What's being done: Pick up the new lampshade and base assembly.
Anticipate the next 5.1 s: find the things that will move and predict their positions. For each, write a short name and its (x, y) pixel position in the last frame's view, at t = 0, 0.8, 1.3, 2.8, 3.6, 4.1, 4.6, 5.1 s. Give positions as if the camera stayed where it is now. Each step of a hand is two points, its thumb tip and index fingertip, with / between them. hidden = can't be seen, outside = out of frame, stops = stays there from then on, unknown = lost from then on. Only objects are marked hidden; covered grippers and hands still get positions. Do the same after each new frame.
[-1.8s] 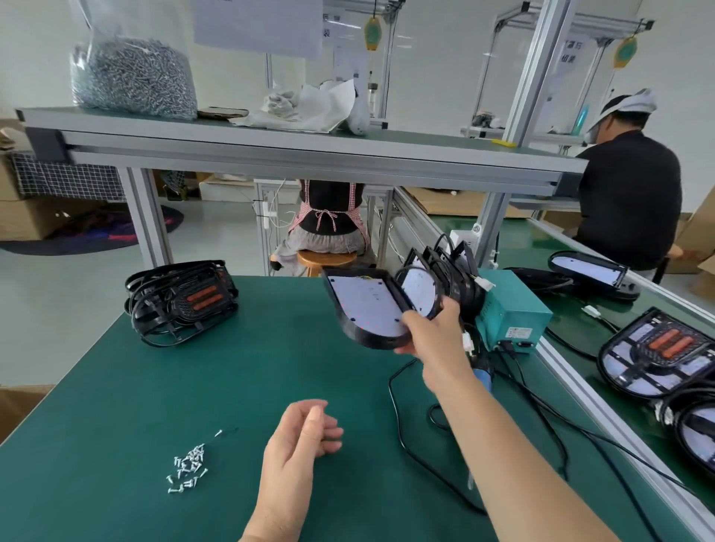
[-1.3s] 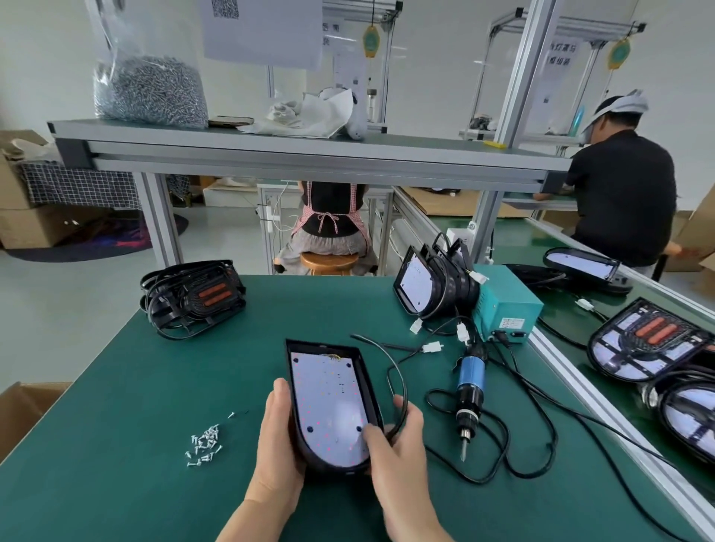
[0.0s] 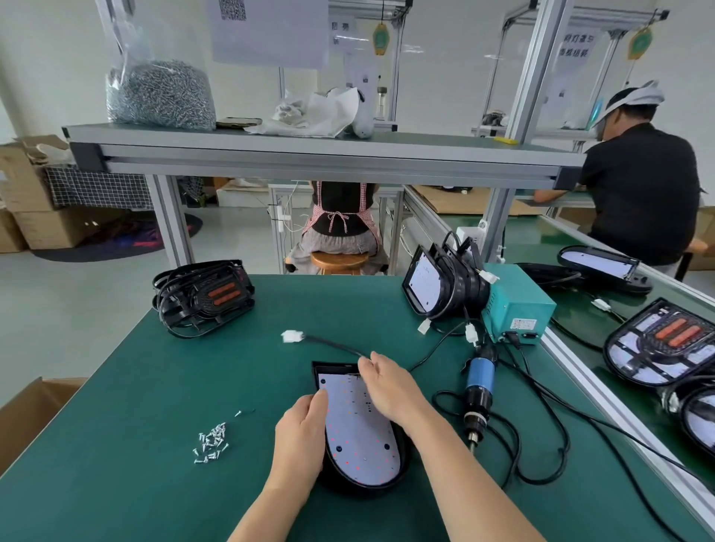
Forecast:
black lamp base with white LED board: (360, 429) (354, 419) (353, 410) (349, 395) stops
black lampshade frame with orange strips: (213, 301) (213, 301) (214, 297) (223, 302) (226, 311) (233, 307) (235, 305) (241, 309)
black lampshade frame with orange strips: (201, 270) (201, 270) (201, 270) (201, 270) (201, 270) (223, 267) (221, 269) (227, 277)
left hand: (323, 391)/(315, 417) (235, 331)/(240, 332) (172, 318)/(156, 321) (184, 296)/(180, 302) (189, 302)/(180, 318) (195, 292)/(194, 297) (197, 293)/(197, 304) (206, 290)/(205, 305)
right hand: (367, 360)/(368, 376) (395, 414)/(382, 367) (391, 415)/(381, 365) (388, 412)/(376, 363) (381, 408)/(372, 360) (388, 414)/(375, 362) stops

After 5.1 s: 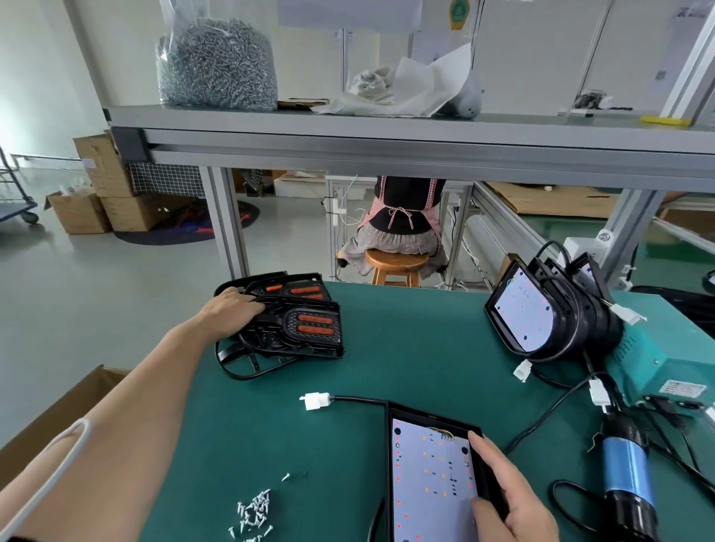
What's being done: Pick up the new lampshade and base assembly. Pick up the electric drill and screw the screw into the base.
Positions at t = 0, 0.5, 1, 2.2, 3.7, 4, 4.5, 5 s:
black lamp base with white LED board: (433, 487) (434, 495) (435, 514) outside outside outside outside outside
black lampshade frame with orange strips: (293, 327) (316, 342) (310, 336) (478, 528) outside outside outside outside
black lampshade frame with orange strips: (268, 358) (291, 374) stops
black lampshade frame with orange strips: (279, 289) (295, 299) (297, 309) stops
blue and black electric screwdriver: (628, 483) (628, 483) (628, 483) (628, 483) (628, 483) (628, 483) (628, 478) (679, 479)
left hand: (256, 300)/(254, 318) (270, 311)/(277, 320) (266, 315)/(266, 331) (416, 496)/(412, 487) (377, 485)/(387, 473) (283, 465)/(274, 457) (349, 462)/(350, 473) (486, 518)/(504, 525)
right hand: (477, 504)/(463, 434) (480, 504)/(464, 429) (480, 497)/(463, 430) (491, 472)/(477, 440) outside/(483, 495) outside/(485, 502) (586, 474)/(647, 483) (627, 468)/(635, 470)

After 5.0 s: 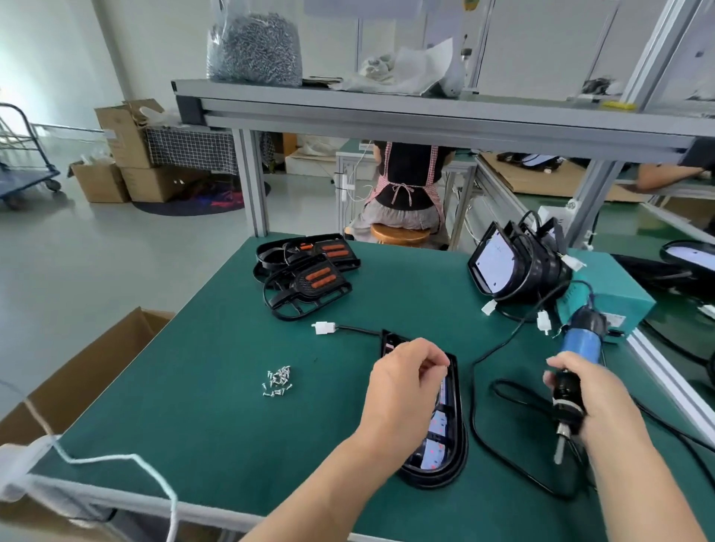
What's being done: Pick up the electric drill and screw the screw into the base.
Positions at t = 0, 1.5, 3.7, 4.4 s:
blue and black electric screwdriver: (578, 360) (601, 316) (609, 325) (608, 321)
left hand: (435, 362)/(446, 365) (444, 374)/(445, 368) (451, 377)/(455, 371) (450, 376)/(461, 366)
right hand: (545, 355)/(552, 359) (595, 279)/(588, 284) (601, 291)/(610, 296) (593, 286)/(598, 292)

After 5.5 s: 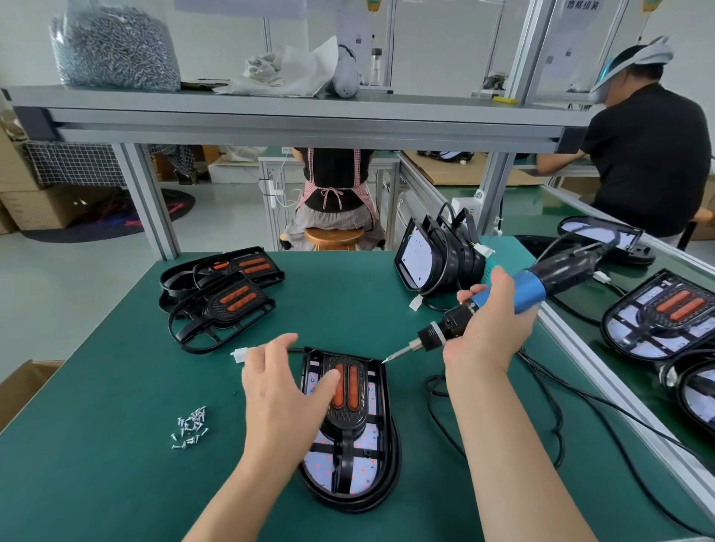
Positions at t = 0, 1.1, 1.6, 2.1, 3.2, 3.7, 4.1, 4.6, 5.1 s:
blue and black electric screwdriver: (505, 300) (436, 287) (430, 285) (418, 285) (481, 363) (478, 365) stops
small silver screw: (385, 361) (375, 371) (374, 369) (374, 373) hidden hidden hidden hidden hidden
left hand: (334, 370)/(298, 335) (355, 385)/(319, 362) (355, 386)/(322, 361) (359, 385)/(322, 357) (220, 395)/(220, 403) (208, 426)/(199, 422) (200, 424)/(200, 428) (196, 424)/(202, 428) (203, 408)/(215, 405)
right hand: (489, 271)/(497, 277) (420, 269)/(432, 269) (406, 272)/(421, 268) (391, 277)/(405, 271) (487, 335)/(470, 344) stops

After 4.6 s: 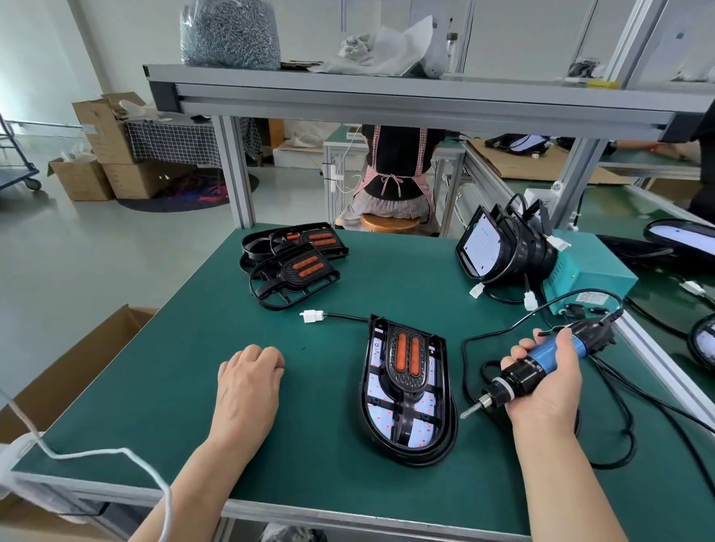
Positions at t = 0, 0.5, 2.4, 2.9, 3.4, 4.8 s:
blue and black electric screwdriver: (547, 358) (545, 359) hidden hidden (588, 337) (509, 320)
left hand: (270, 369)/(275, 373) (280, 353)/(292, 352) (437, 398)/(436, 393) (434, 400)/(445, 391) (417, 375)/(393, 343) (404, 373)/(386, 362)

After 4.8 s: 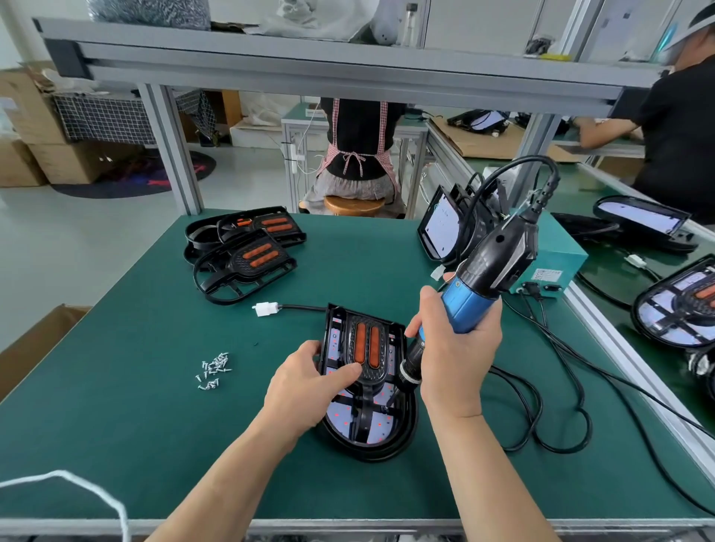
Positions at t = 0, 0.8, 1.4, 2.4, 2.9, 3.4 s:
blue and black electric screwdriver: (463, 306) (475, 319) (508, 325) (519, 324) (523, 324) (538, 331)
left hand: (360, 366)/(343, 354) (364, 364)/(346, 357) (221, 365)/(226, 358) (293, 348)/(296, 345) (322, 371)/(329, 373) (346, 388)/(345, 398)
right hand: (428, 289)/(450, 284) (444, 297)/(460, 285) (495, 289)/(502, 287) (510, 280)/(515, 287) (512, 282)/(522, 288) (524, 283)/(537, 285)

